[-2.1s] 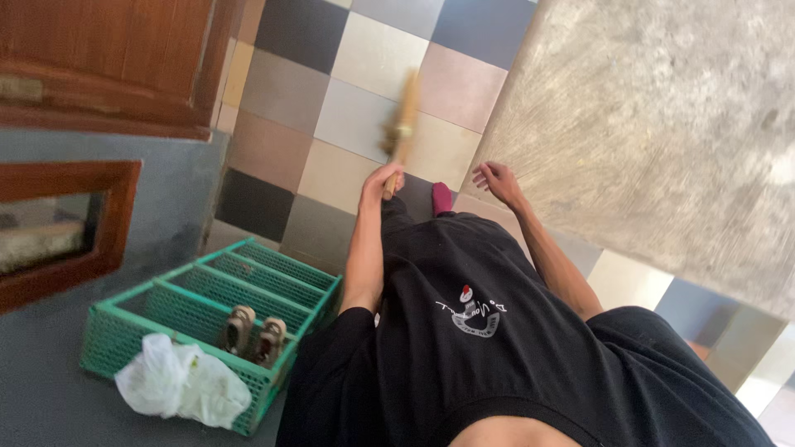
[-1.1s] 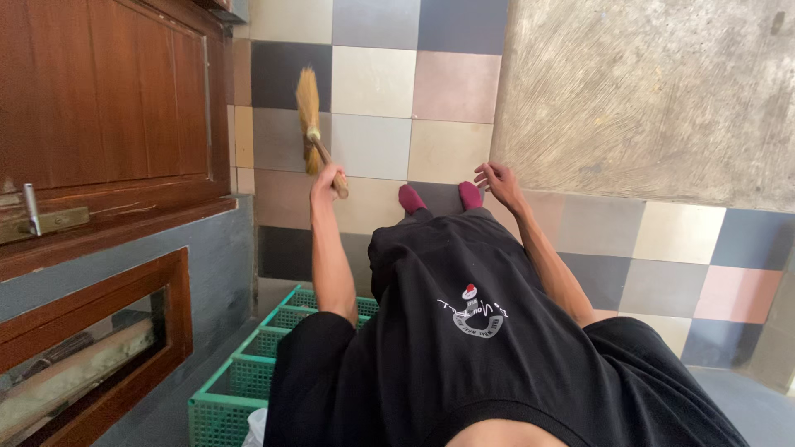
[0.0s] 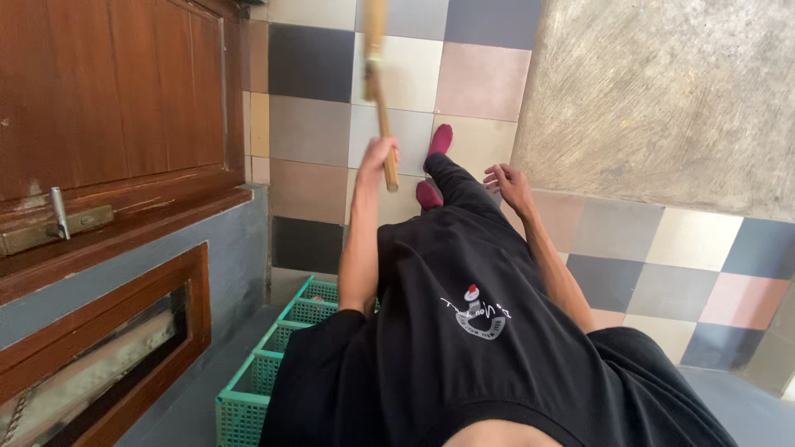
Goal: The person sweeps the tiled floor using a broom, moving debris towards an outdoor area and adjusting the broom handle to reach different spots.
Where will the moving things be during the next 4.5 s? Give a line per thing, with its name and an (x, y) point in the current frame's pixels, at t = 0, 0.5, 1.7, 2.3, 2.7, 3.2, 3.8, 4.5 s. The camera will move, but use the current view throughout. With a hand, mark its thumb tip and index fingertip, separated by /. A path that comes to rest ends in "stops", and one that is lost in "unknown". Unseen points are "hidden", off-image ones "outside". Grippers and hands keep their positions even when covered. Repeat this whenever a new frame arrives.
straw broom with wooden handle: (376, 77) (380, 65) outside outside outside outside outside outside
left hand: (396, 143)/(395, 147) (406, 87)/(401, 87) outside outside outside outside outside outside
right hand: (497, 166)/(487, 173) (500, 105)/(490, 114) (473, 15)/(463, 26) outside outside outside outside outside

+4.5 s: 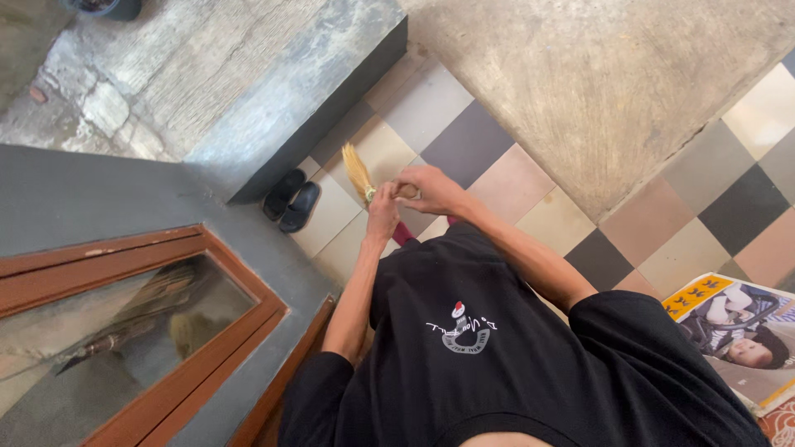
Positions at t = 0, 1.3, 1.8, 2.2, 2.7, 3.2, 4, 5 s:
straw broom with wooden handle: (369, 191) (491, 45) (407, 135) (351, 151) (340, 223) (325, 260) (316, 302) (342, 270)
left hand: (395, 201)/(396, 189) (396, 163)/(396, 159) (459, 123)/(452, 106) (370, 158)/(359, 145) (302, 245)/(299, 243) (285, 294)/(277, 294) (291, 293)/(284, 293) (386, 271)/(379, 270)
right hand: (401, 203)/(396, 190) (506, 71)/(508, 69) (455, 113)/(462, 99) (364, 150)/(362, 138) (352, 211)/(347, 205) (336, 250)/(336, 246) (276, 311)/(259, 317) (376, 220)/(389, 211)

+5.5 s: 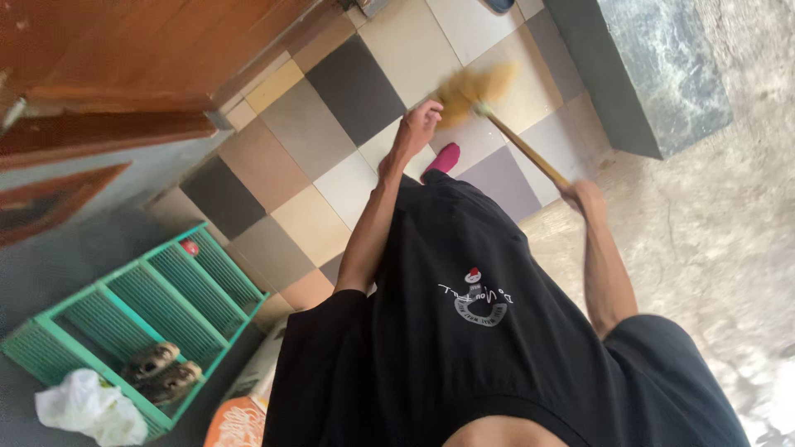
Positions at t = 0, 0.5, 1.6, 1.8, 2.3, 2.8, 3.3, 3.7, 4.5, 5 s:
straw broom with wooden handle: (492, 118) (555, 207) (544, 184) (575, 234) (588, 201) (653, 181) (663, 248) (685, 283) outside (689, 134)
left hand: (435, 115)/(439, 107) (414, 130)/(420, 122) (383, 148)/(391, 144) (396, 144)/(403, 141) (473, 158)/(479, 158) (507, 162)/(513, 161) (535, 174)/(541, 175) (564, 170)/(570, 172) (613, 115)/(619, 119) (636, 95)/(642, 100)
right hand: (551, 179)/(572, 198) (585, 260)/(599, 273) (567, 252)/(573, 251) (582, 273)/(593, 278) (614, 317)/(614, 335) (661, 220)/(665, 228) (675, 328)/(685, 343) (656, 359)/(663, 375) (751, 174)/(754, 192) (755, 252)/(761, 271)

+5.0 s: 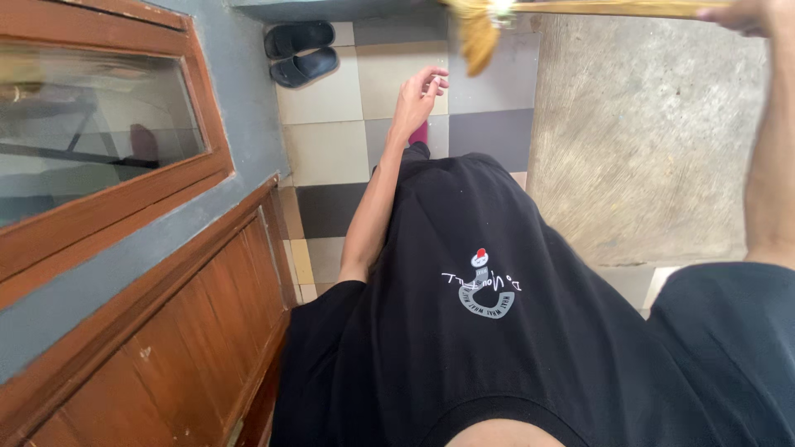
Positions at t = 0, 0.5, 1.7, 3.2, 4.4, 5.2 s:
straw broom with wooden handle: (522, 7) (657, 39) (478, 309) (490, 314) (508, 298) (461, 348)
left hand: (436, 80)/(445, 73) (444, 76)/(452, 72) (569, 188)/(570, 194) (541, 296)/(538, 301) (576, 337)/(568, 340) (576, 357)/(567, 359)
right hand: (697, 16)/(730, 17) (722, 82)/(747, 103) (438, 343)/(435, 347) (426, 334)/(412, 338) (421, 324)/(407, 324) (421, 340)/(411, 340)

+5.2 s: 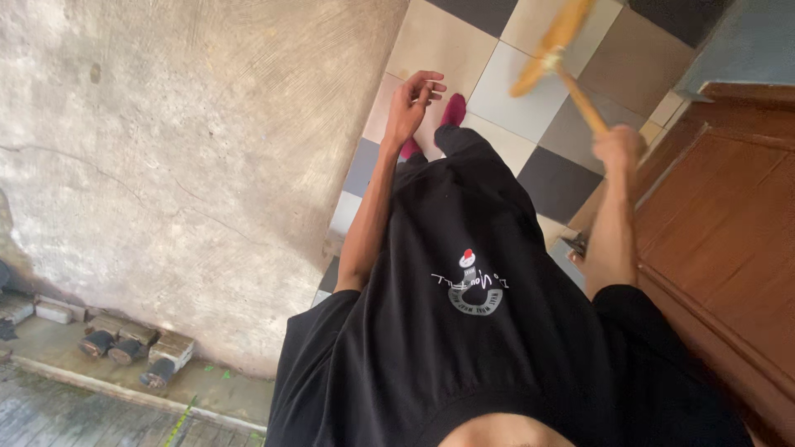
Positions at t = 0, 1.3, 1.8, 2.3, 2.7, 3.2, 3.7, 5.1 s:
straw broom with wooden handle: (559, 70) outside outside outside outside outside outside outside
left hand: (429, 86)/(441, 82) (488, 25)/(501, 20) outside outside outside outside outside outside
right hand: (593, 142)/(604, 152) (719, 48)/(728, 52) outside/(612, 8) outside outside outside outside outside

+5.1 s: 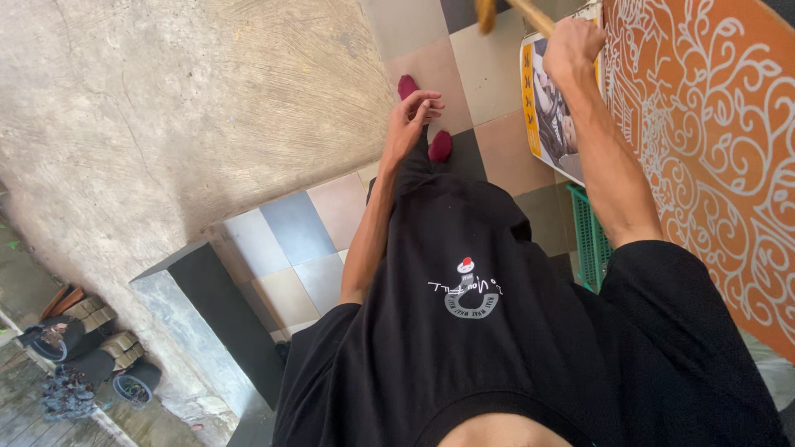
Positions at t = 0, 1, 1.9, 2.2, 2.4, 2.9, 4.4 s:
straw broom with wooden handle: (515, 5) outside outside outside outside outside outside
left hand: (427, 102)/(438, 98) outside outside outside outside outside outside
right hand: (561, 55)/(566, 49) outside outside/(485, 12) outside outside outside outside

